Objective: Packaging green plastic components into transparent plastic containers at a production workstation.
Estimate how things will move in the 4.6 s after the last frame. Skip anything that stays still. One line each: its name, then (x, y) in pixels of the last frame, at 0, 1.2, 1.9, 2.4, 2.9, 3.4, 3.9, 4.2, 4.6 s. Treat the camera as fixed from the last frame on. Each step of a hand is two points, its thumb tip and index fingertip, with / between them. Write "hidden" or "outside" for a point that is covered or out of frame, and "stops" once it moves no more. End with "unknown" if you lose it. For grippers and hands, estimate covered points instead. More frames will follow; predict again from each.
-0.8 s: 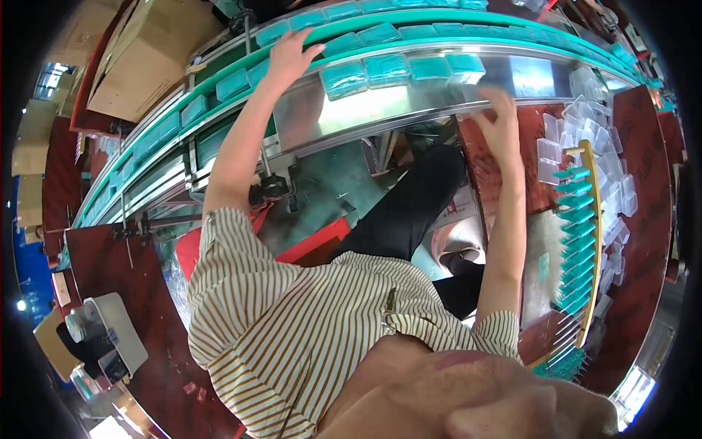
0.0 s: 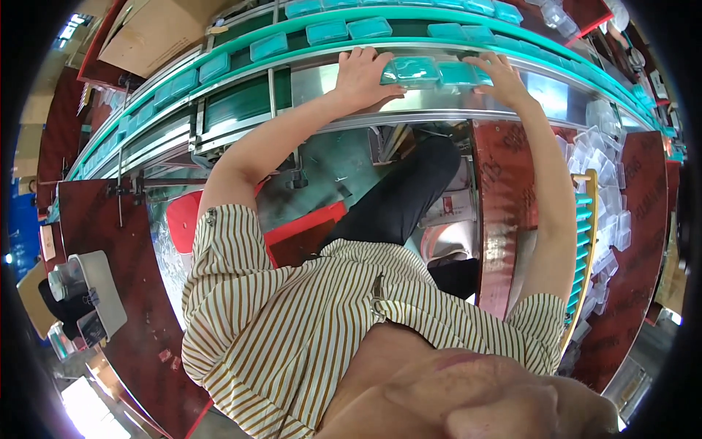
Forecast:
row of clear boxes filled with green parts: (430, 72) (480, 34) hidden hidden hidden hidden hidden hidden hidden
clear hinged plastic container: (553, 179) (553, 179) (553, 179) (550, 179) (536, 157) (514, 197) (521, 303) (523, 300) (516, 281)
bunch of green plastic components: hidden hidden hidden hidden (555, 317) (548, 313) (518, 317) (511, 297) (504, 281)
left hand: (399, 90)/(393, 59) (463, 45)/(458, 21) (525, 99)/(533, 91) (536, 191)/(549, 184) (523, 157)/(534, 157) (513, 197)/(511, 192) (530, 286)/(525, 296) (529, 281)/(524, 288) (520, 271)/(519, 277)
right hand: (481, 92)/(468, 62) (524, 58)/(513, 34) (530, 95)/(534, 85) (480, 294)/(483, 286) (517, 338)/(518, 338) (541, 321)/(552, 320) (518, 322)/(530, 317) (523, 314)/(535, 312) (546, 311)/(560, 315)

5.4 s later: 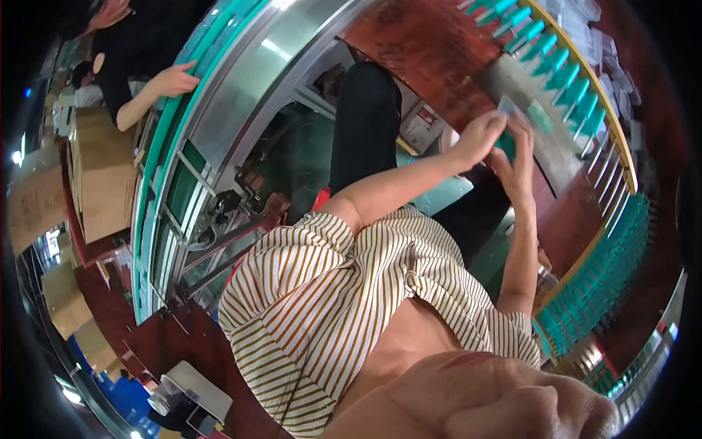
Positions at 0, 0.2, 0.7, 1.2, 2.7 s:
clear hinged plastic container: (508, 132) (494, 124) (504, 144) (491, 146) (256, 58)
bunch of green plastic components: (505, 146) (490, 135) (500, 143) (491, 145) (256, 58)
left hand: (502, 122)/(506, 124) (483, 103)/(495, 114) (490, 122)/(501, 130) (501, 158)/(501, 133) (485, 0)/outside
right hand: (493, 147)/(507, 123) (500, 133)/(512, 107) (501, 156)/(512, 137) (506, 161)/(506, 140) (570, 157)/(574, 155)

